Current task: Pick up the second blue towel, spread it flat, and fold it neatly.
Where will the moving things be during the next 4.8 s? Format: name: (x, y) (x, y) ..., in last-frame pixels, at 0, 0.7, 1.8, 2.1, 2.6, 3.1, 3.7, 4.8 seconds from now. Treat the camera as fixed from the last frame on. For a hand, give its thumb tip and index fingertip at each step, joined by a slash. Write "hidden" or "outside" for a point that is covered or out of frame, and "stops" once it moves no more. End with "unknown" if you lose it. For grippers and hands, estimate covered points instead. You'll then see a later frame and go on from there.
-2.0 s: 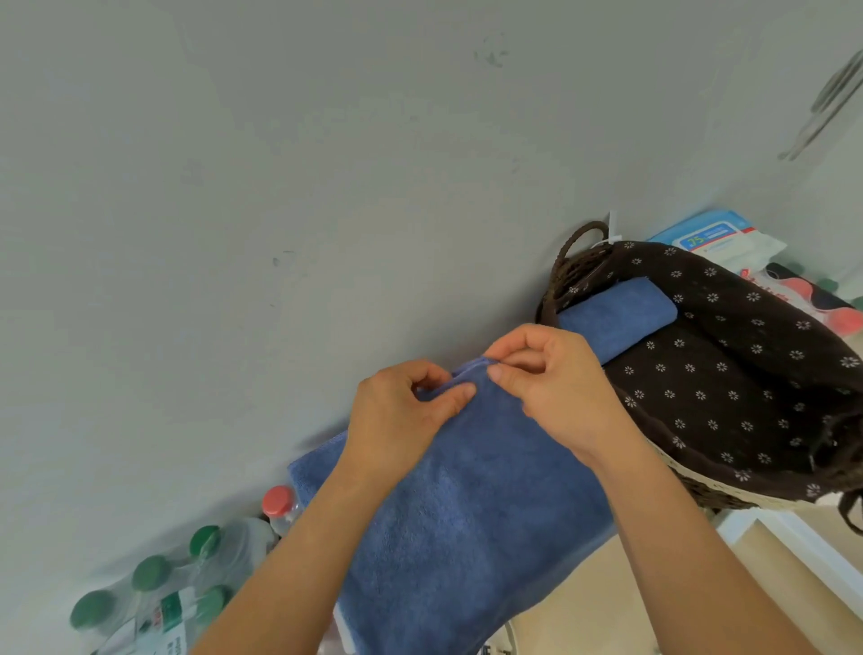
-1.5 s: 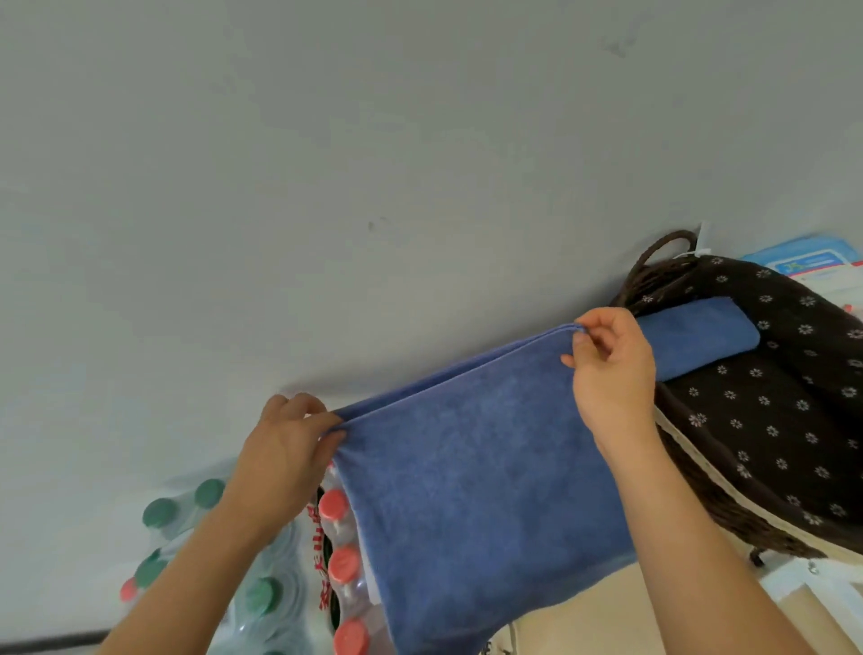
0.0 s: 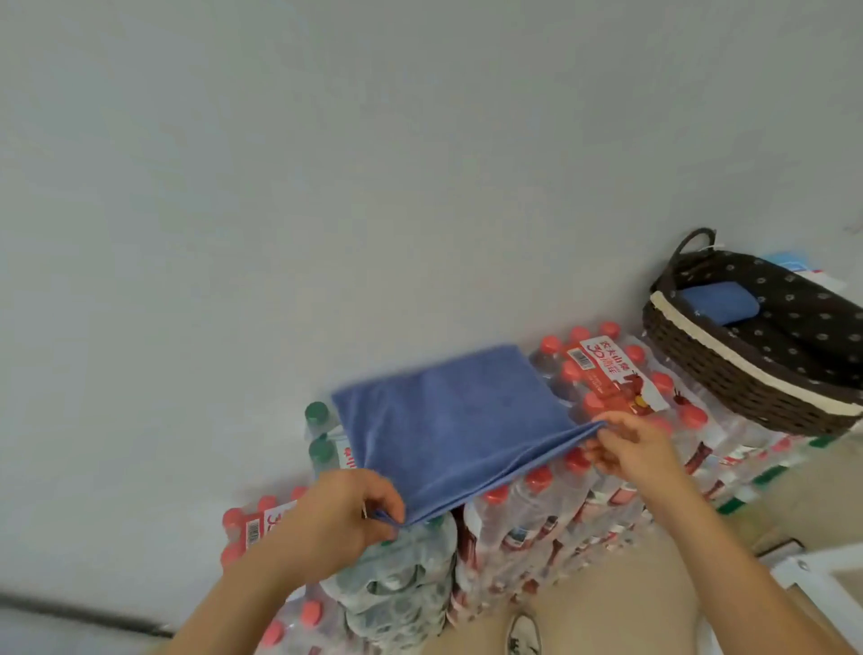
blue towel: (456, 432) (463, 460) (548, 421) (557, 417) (562, 420) (575, 412) (591, 441) (585, 403)
left hand: (392, 531)/(402, 529) (424, 598)/(451, 594) (691, 467)/(694, 466) (714, 482)/(711, 450) (600, 545)/(608, 516) (503, 494)/(514, 492) (530, 542)/(571, 530) (524, 424)/(508, 431)
right hand: (603, 433)/(591, 426) (608, 458)/(605, 442) (654, 362)/(651, 345) (690, 459)/(682, 469) (717, 461)/(714, 454) (744, 459)/(725, 451) (778, 470)/(763, 466) (663, 342)/(660, 346)

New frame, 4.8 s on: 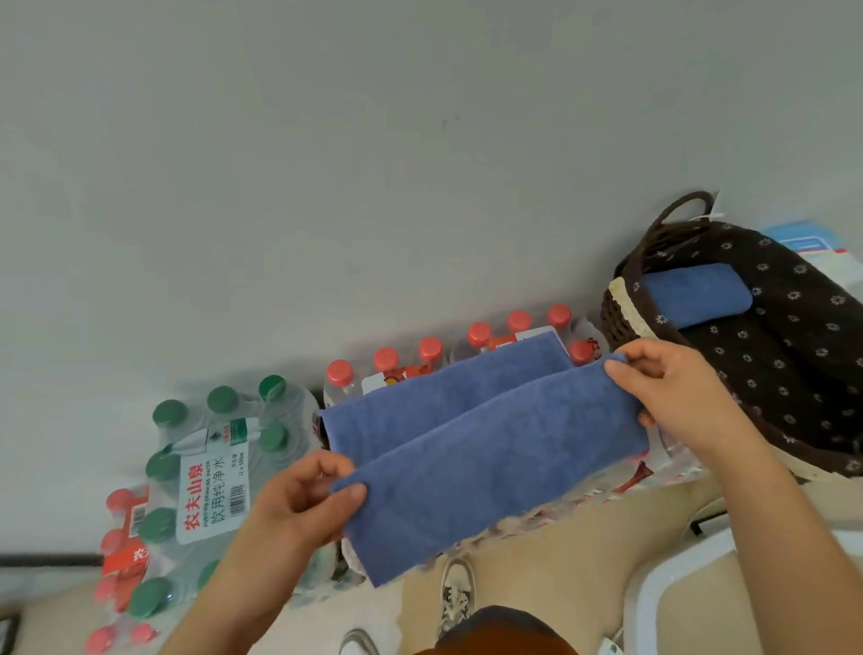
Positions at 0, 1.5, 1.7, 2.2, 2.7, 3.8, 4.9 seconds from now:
blue towel: (479, 446) (467, 428) (466, 427) (448, 336) (460, 432) (475, 425) (432, 407)
left hand: (374, 490)/(359, 490) (335, 417)/(346, 399) (330, 422)/(345, 417) (313, 397)/(327, 383) (361, 543)/(372, 540) (327, 415)/(321, 443) (355, 478)/(353, 461)
right hand: (607, 358)/(603, 363) (546, 351)/(533, 344) (548, 346)/(535, 343) (594, 320)/(587, 316) (574, 419)/(557, 404) (372, 473)/(372, 475) (483, 466)/(476, 435)

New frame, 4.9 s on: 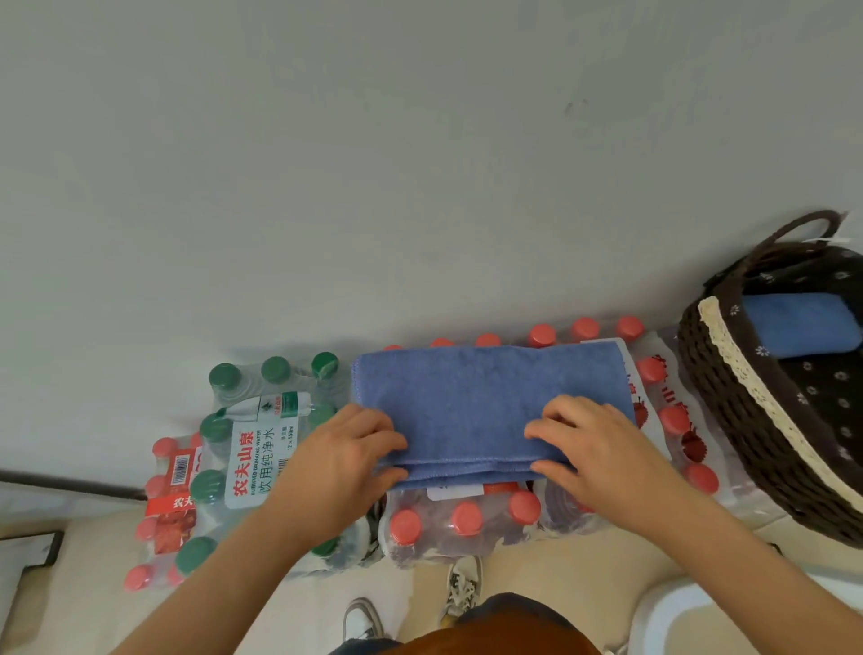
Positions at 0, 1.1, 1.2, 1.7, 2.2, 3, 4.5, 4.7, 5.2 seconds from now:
blue towel: (488, 409) (500, 416) (499, 416) (500, 415) (507, 405) (494, 413) (467, 465) stops
left hand: (405, 471)/(402, 453) (380, 399)/(400, 389) (388, 365)/(397, 355) (377, 376)/(378, 367) (385, 383)/(364, 354) (371, 428)/(380, 391) (467, 394)/(465, 385) (469, 388)/(467, 378) (479, 388)/(472, 373)
right hand: (535, 477)/(531, 445) (614, 377)/(603, 362) (599, 352)/(584, 331) (599, 342)/(589, 339) (440, 436)/(458, 386) (385, 492)/(413, 433) (533, 431)/(535, 441) (534, 418)/(539, 428) (511, 418)/(519, 397)

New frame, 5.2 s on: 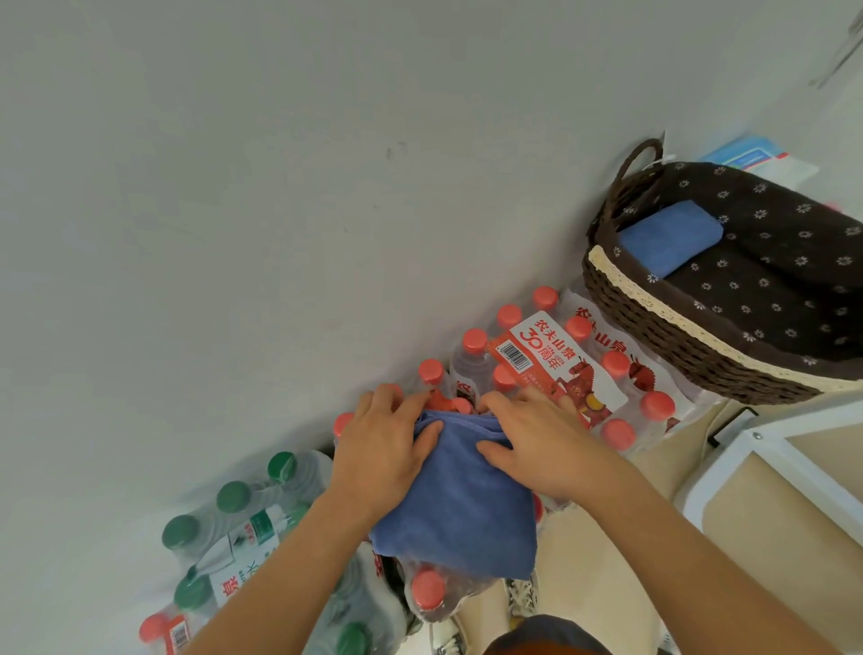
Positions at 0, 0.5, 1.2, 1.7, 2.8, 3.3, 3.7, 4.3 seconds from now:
blue towel: (458, 496) (460, 507) (435, 457) (431, 474) (462, 484) (447, 480) (447, 480) (444, 470)
left hand: (438, 421)/(428, 406) (430, 451)/(419, 431) (421, 546)/(430, 524) (438, 579)/(452, 559) (383, 487)/(412, 470) (413, 512)/(421, 454) (430, 548)/(426, 473) (416, 551)/(424, 528)
right hand: (479, 434)/(479, 409) (467, 438)/(464, 428) (510, 519)/(490, 509) (426, 484)/(423, 456) (425, 598)/(431, 519) (448, 546)/(455, 482) (481, 578)/(458, 510) (468, 566)/(460, 493)

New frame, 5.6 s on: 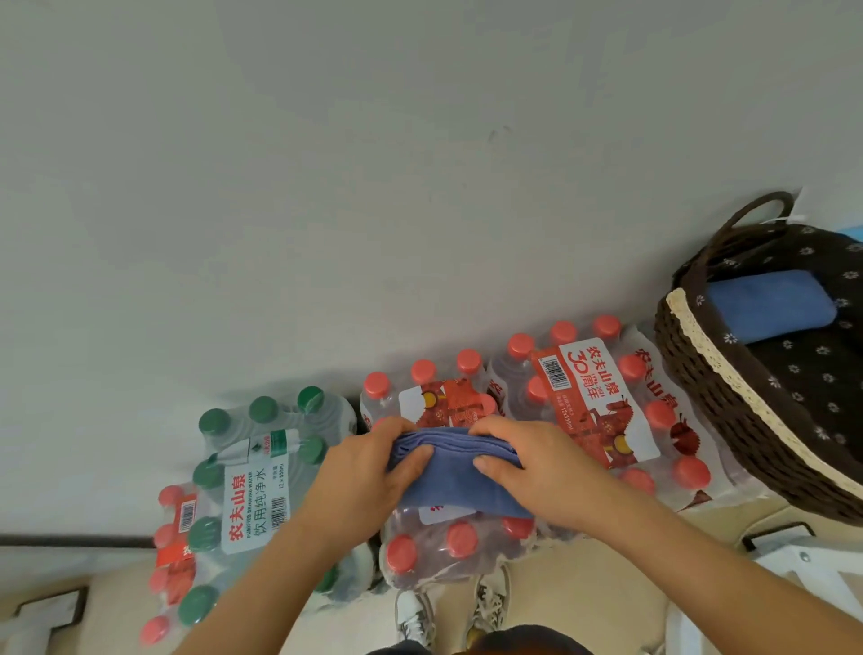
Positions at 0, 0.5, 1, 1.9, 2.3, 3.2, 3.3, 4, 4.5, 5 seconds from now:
blue towel: (458, 471) (461, 465) (448, 454) (434, 468) (435, 477) (823, 457) outside outside (819, 372) (794, 376)
left hand: (428, 442)/(417, 440) (428, 418)/(392, 437) (413, 475)/(406, 443) (415, 470)/(409, 430) (415, 501)/(389, 453) (855, 425)/outside outside outside (774, 348)/(770, 344) (767, 341)/(774, 328)
right hand: (473, 452)/(461, 436) (476, 439)/(477, 420) (482, 450)/(468, 423) (452, 459)/(458, 390) (467, 473)/(472, 417) (805, 443)/(742, 306) outside outside (856, 332)/(832, 331) (842, 322)/(804, 315)

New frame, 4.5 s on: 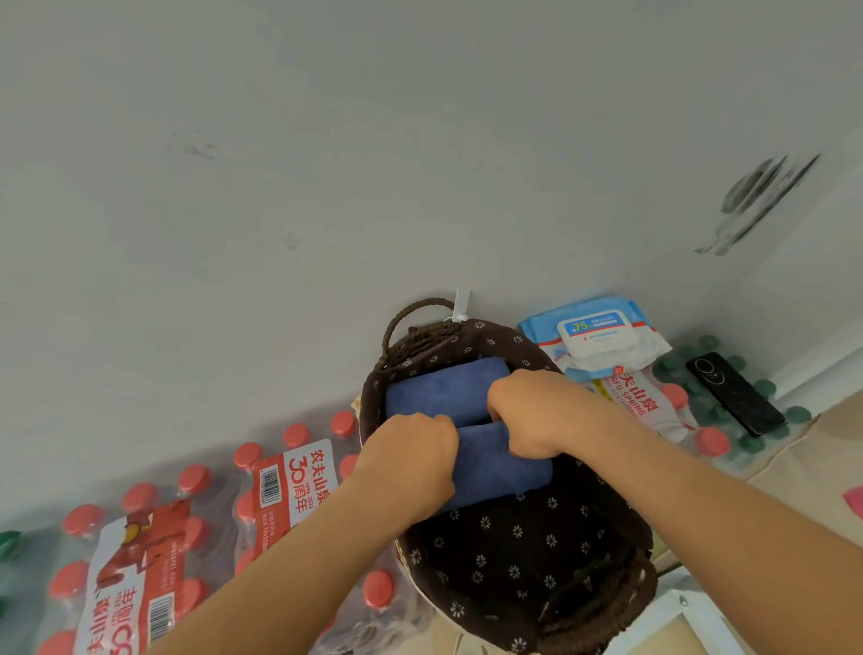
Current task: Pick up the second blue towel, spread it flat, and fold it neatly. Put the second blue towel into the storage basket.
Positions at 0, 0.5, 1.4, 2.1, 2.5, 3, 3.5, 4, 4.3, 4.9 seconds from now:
blue towel: (488, 466) (477, 468) (478, 463) (462, 463) (457, 488) (478, 460) (483, 475) (495, 470) (504, 461) (433, 497)
left hand: (434, 450)/(434, 445) (443, 439)/(460, 421) (458, 461)/(448, 443) (444, 494)/(441, 472) (438, 499)/(432, 492) (464, 519)/(458, 468) (461, 450)/(448, 449) (472, 490)/(480, 437) (479, 475)/(486, 429) (661, 549)/(694, 560)
right hand: (510, 424)/(503, 422) (502, 414)/(483, 406) (519, 490)/(496, 464) (490, 459)/(510, 469) (502, 476)/(504, 434) (510, 508)/(487, 444) (535, 456)/(522, 419) (523, 429)/(502, 399) (530, 456)/(517, 450) (736, 536)/(706, 509)

